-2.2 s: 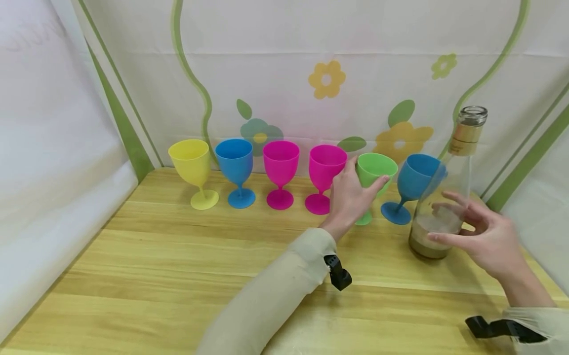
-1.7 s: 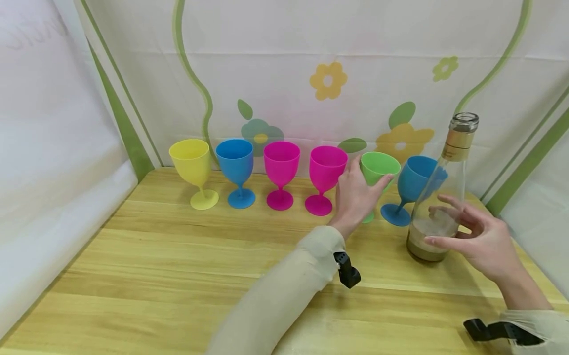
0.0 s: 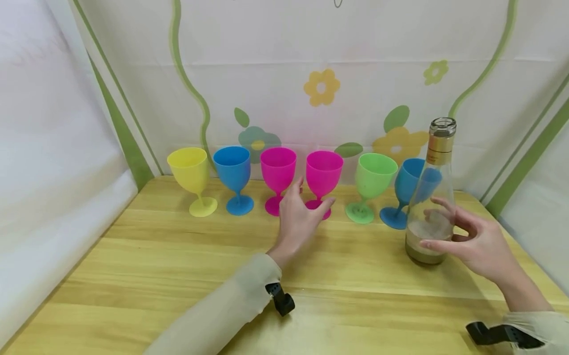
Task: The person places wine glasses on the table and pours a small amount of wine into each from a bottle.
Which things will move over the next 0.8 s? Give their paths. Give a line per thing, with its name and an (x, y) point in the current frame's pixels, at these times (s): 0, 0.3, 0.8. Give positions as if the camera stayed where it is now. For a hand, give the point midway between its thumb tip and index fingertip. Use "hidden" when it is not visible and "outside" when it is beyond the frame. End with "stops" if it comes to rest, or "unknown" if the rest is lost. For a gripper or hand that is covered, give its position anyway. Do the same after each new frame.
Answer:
left hand: (319, 187) (324, 176) (322, 165)

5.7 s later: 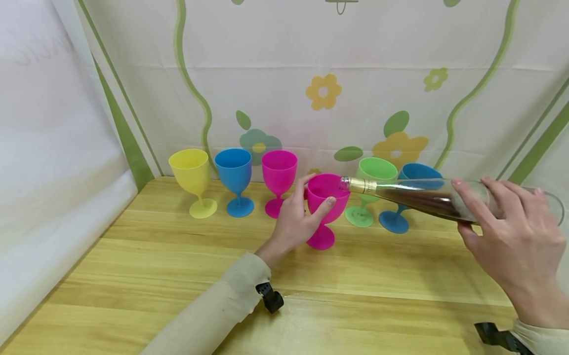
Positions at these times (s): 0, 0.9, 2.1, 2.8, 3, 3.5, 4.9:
right hand: (472, 200) (474, 199) (477, 199) (477, 199) (477, 200) (476, 199) (458, 205)

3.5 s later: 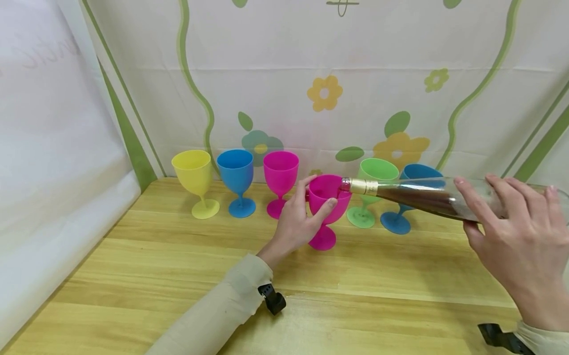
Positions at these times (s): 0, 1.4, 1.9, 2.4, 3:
pink plastic wine glass: (328, 206) (328, 206) (328, 206) (328, 202) (325, 192)
glass wine bottle: (443, 198) (432, 202) (416, 202) (422, 200) (411, 201)
right hand: (477, 200) (460, 206) (443, 210) (431, 214) (418, 215)

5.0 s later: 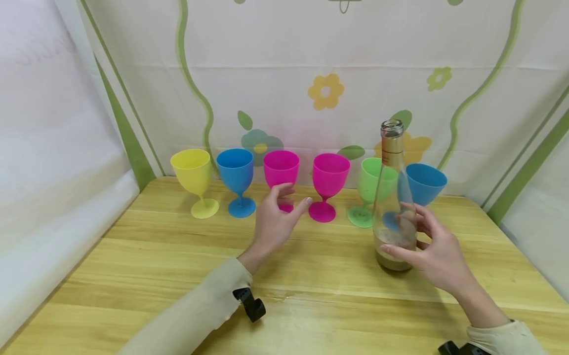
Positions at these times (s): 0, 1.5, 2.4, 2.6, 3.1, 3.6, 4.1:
pink plastic wine glass: (281, 179) (281, 180) (282, 189) (282, 192) (284, 198) stops
glass wine bottle: (394, 208) (393, 209) (390, 209) (389, 209) (386, 209) (380, 207) (372, 195)
left hand: (300, 192) (279, 164) (280, 174) (281, 177) (284, 184) (286, 189) (286, 188)
right hand: (397, 226) (393, 227) (391, 227) (390, 227) (387, 228) (386, 227) (387, 212)

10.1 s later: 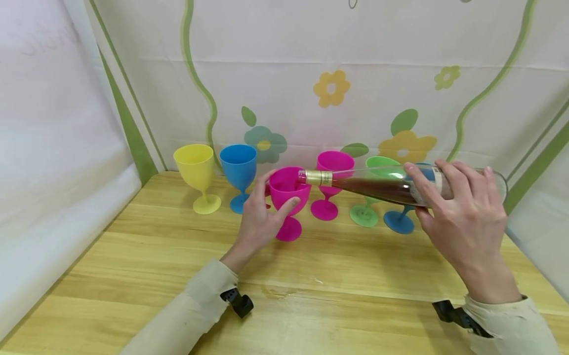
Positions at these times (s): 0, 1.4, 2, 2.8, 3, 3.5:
glass wine bottle: (394, 184) (395, 183) (395, 184) (395, 184) (393, 185) (384, 194)
right hand: (418, 186) (421, 184) (422, 184) (420, 185) (418, 187) (411, 196)

